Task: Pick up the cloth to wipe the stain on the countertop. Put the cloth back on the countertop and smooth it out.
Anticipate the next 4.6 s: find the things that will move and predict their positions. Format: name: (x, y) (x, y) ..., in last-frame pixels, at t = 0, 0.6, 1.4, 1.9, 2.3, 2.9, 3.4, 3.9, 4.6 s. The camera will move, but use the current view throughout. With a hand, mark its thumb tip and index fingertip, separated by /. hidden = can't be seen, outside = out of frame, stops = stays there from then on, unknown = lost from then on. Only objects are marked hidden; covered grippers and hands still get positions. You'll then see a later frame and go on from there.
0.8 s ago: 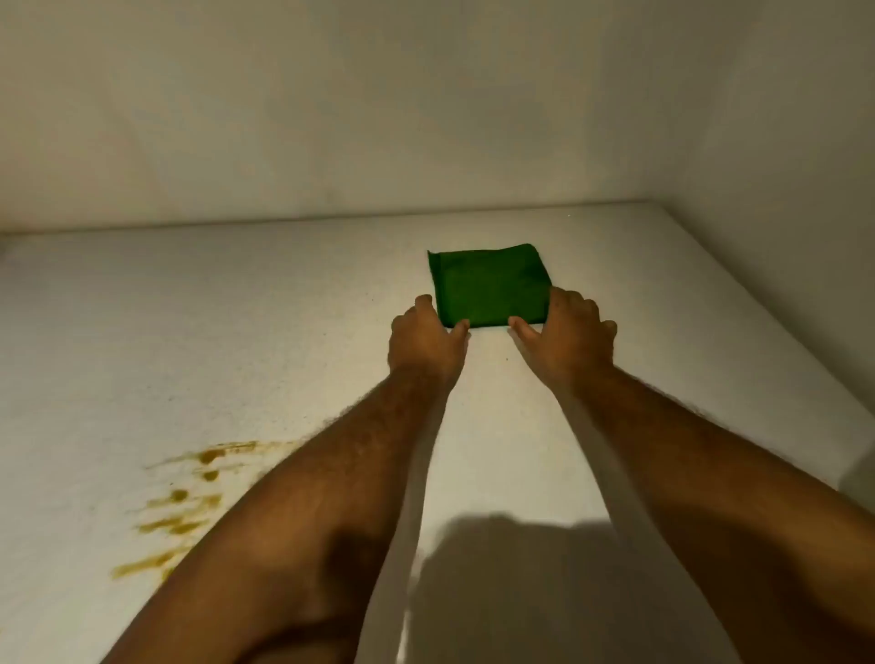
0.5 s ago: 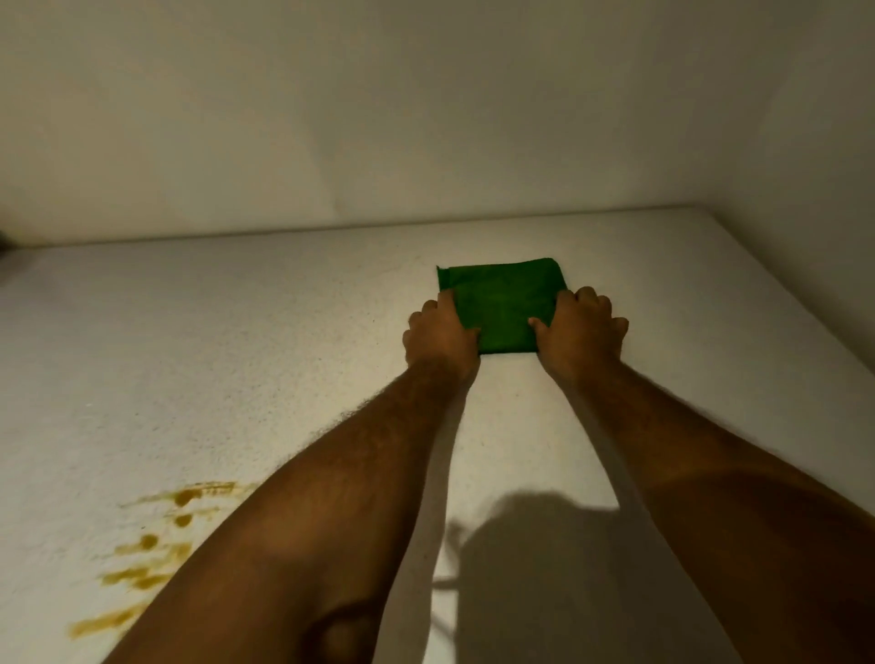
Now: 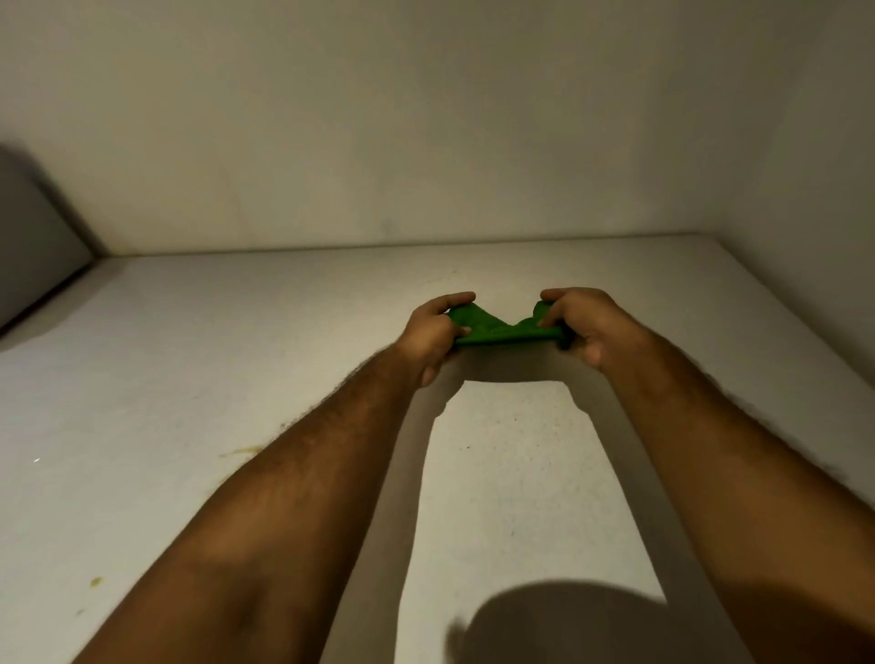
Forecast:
green cloth: (509, 331) (418, 414) (325, 483) (347, 474) (191, 525) (366, 503) (200, 532) (426, 463) (469, 499)
left hand: (462, 337)/(472, 300) (362, 424)/(374, 359) (212, 474)/(221, 438) (140, 450)/(145, 417) (134, 446)/(148, 415) (77, 478)/(83, 444) (79, 474)/(86, 445) (84, 471)/(91, 436) (88, 471)/(96, 436)
right hand: (542, 329)/(533, 299) (461, 430)/(471, 364) (313, 491)/(348, 457) (305, 463)/(365, 427) (124, 548)/(190, 475) (304, 499)/(371, 447) (144, 551)/(210, 472) (348, 449)/(428, 420) (406, 483)/(482, 449)

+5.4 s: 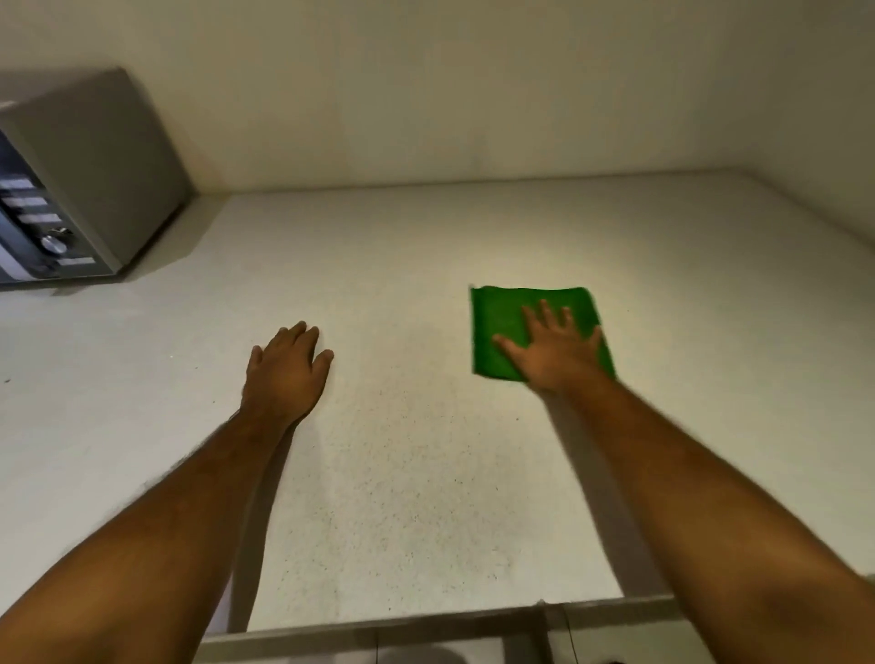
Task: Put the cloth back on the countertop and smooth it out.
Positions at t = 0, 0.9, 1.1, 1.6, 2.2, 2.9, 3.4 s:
green cloth: (537, 333) (596, 344) (614, 331) (648, 258) (658, 182) (640, 211) (642, 207)
left hand: (323, 350)/(311, 330) (558, 316)/(544, 298) (580, 306)/(575, 300) (625, 260)/(621, 227) (631, 208)/(633, 161) (622, 229)/(611, 211) (621, 216)/(609, 202)
right hand: (498, 332)/(530, 304) (642, 331)/(645, 310) (667, 317)/(650, 309) (674, 260)/(677, 229) (691, 194)/(704, 148) (664, 220)/(662, 210) (663, 216)/(669, 200)

